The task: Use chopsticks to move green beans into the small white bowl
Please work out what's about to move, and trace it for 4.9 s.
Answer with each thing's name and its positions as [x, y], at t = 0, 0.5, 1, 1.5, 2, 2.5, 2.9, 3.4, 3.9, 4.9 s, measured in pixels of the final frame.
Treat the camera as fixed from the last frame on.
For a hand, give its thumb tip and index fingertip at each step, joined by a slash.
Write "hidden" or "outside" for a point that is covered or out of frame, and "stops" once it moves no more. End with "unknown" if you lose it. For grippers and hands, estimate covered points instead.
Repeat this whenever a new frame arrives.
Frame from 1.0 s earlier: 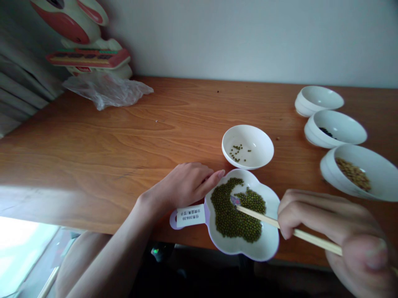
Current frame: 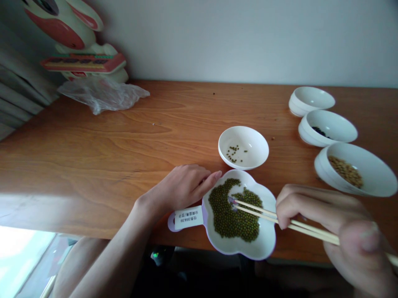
pair of wooden chopsticks: [311, 231] [312, 231] [312, 227] [309, 226] [311, 228] [310, 227] [311, 228] hidden hidden [316, 242]
right hand: [379, 247]/[291, 239] [358, 240]/[284, 237] [379, 231]/[287, 232] [357, 229]/[283, 233] [369, 230]/[286, 232] [351, 236]/[281, 232] [344, 225]/[280, 231] unknown

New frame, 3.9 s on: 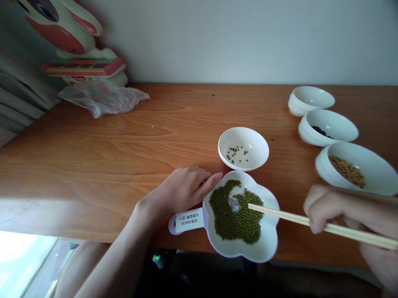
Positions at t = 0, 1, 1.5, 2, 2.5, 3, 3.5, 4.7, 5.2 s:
pair of wooden chopsticks: hidden [315, 244] [315, 243] [324, 202] [319, 222] [319, 241] [316, 240] [315, 238] [310, 235]

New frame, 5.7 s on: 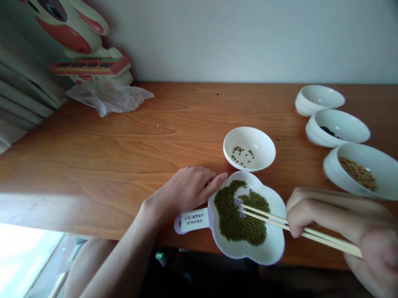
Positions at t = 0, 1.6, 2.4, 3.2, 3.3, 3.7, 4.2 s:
pair of wooden chopsticks: [318, 236] [328, 240] [327, 240] [331, 241] [333, 239] [338, 232] [330, 236]
right hand: [362, 291]/[292, 242] outside/[325, 248] [375, 237]/[300, 239] [366, 237]/[301, 247] [387, 244]/[304, 247] outside/[313, 239] [340, 228]/[298, 242]

